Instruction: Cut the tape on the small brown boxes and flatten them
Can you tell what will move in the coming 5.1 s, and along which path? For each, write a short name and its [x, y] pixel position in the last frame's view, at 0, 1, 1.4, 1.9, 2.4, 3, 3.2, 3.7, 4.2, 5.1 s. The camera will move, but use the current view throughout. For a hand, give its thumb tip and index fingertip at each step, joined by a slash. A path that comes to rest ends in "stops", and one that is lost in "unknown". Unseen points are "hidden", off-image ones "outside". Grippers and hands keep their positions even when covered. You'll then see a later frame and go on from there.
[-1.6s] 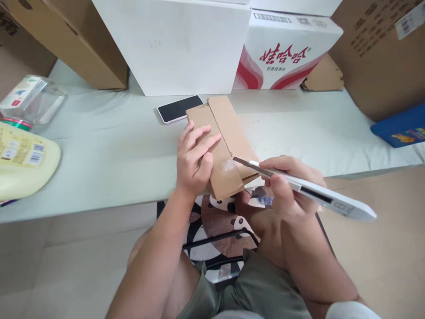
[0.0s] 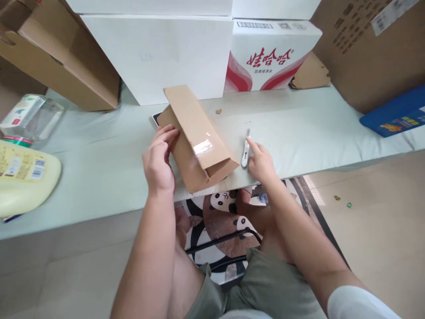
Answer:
small brown cardboard box: [196, 142] [204, 141] [206, 142] [200, 166] [182, 134] [345, 133] [372, 84] hidden hidden hidden
small brown cardboard box: [66, 60] [66, 60] [66, 60] [66, 60] [66, 60] [66, 60] [66, 60] [66, 60] [66, 60] [165, 134]
left hand: [164, 140]/[179, 131] [168, 141]/[168, 133] [156, 143]/[167, 139] [167, 149]/[159, 152] [128, 135]/[139, 136] [115, 144]/[133, 133] [113, 136]/[132, 130] [74, 143]/[97, 139] outside/[8, 165] [41, 155]/[51, 148]
right hand: [251, 158]/[245, 141] [234, 164]/[242, 138] [253, 150]/[246, 152] [261, 149]/[257, 157] [252, 151]/[249, 152] [353, 158]/[367, 170] [363, 116]/[379, 119] [272, 128]/[272, 123] [129, 109]/[116, 100] [185, 150]/[175, 161]

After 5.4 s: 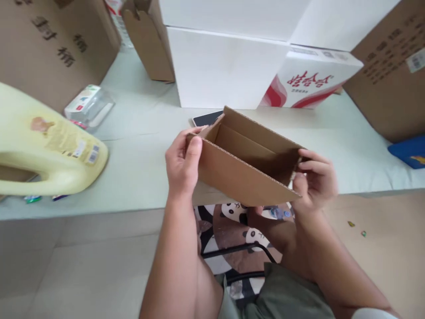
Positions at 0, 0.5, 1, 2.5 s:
small brown cardboard box: [247, 159] [258, 157] [255, 162] [237, 138]
left hand: [198, 135]/[207, 134] [247, 132]/[234, 116] [242, 136]/[245, 134] unknown
right hand: [296, 174]/[290, 174] [302, 168]/[322, 148] [324, 168]/[300, 171] [303, 161]/[276, 149]

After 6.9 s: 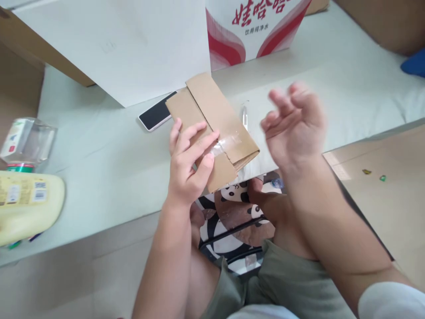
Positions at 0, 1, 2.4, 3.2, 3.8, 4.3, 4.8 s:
white utility knife: [244, 118] [244, 118] hidden [247, 194] [261, 202] [273, 114] hidden
left hand: [209, 153]/[221, 135] [208, 153]/[219, 134] [209, 156]/[196, 125] [214, 155]/[206, 129] [216, 158]/[211, 135] [211, 157]/[207, 137] [215, 162]/[213, 138]

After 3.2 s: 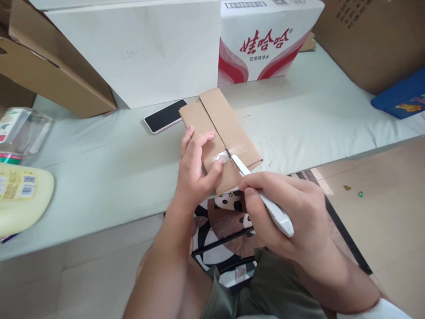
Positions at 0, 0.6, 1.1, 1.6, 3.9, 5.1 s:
white utility knife: [260, 193] [275, 198] [280, 131] hidden [244, 139] [244, 139]
small brown cardboard box: [220, 140] [224, 143] [220, 143] [216, 142] [191, 137] [200, 160]
left hand: [220, 161]/[215, 138] [222, 164]/[220, 143] [218, 163]/[216, 145] [222, 168]/[221, 147] [160, 146]/[154, 146] unknown
right hand: [251, 191]/[244, 200] [270, 197]/[263, 211] [271, 154]/[270, 131] unknown

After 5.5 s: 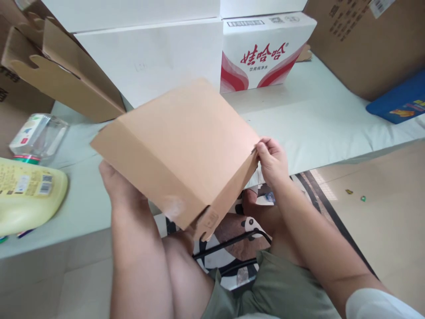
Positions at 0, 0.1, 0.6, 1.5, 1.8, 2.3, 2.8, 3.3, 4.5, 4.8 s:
small brown cardboard box: [181, 155] [170, 149] [178, 141] [367, 7] hidden hidden hidden hidden hidden hidden
small brown cardboard box: [69, 76] [69, 76] [69, 76] [69, 76] [69, 76] [69, 76] [81, 91] [70, 113] [206, 166] [209, 170]
right hand: [255, 141]/[253, 144] [248, 145]/[252, 141] [241, 152]/[246, 162] [312, 107]/[313, 110] [291, 111]/[293, 110] [184, 125]/[179, 115] [61, 103]/[54, 104] [94, 121]/[99, 132] [246, 169]/[255, 146] [245, 170]/[237, 159]

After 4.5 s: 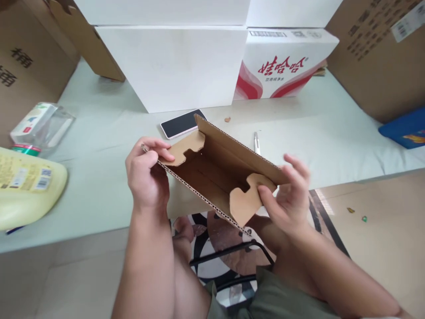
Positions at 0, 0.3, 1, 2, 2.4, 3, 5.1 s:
small brown cardboard box: [216, 175] [219, 180] [217, 181] [216, 142] [235, 154] [242, 154] [218, 165]
left hand: [156, 148]/[166, 149] [159, 145]/[172, 147] [182, 153]/[192, 147] [174, 146]/[181, 160] [204, 159]/[204, 153] unknown
right hand: [261, 185]/[282, 166] [261, 187]/[256, 176] [275, 201]/[248, 186] [251, 203]/[243, 166] [276, 201]/[263, 169] [268, 184]/[257, 173] [305, 246]/[290, 247]

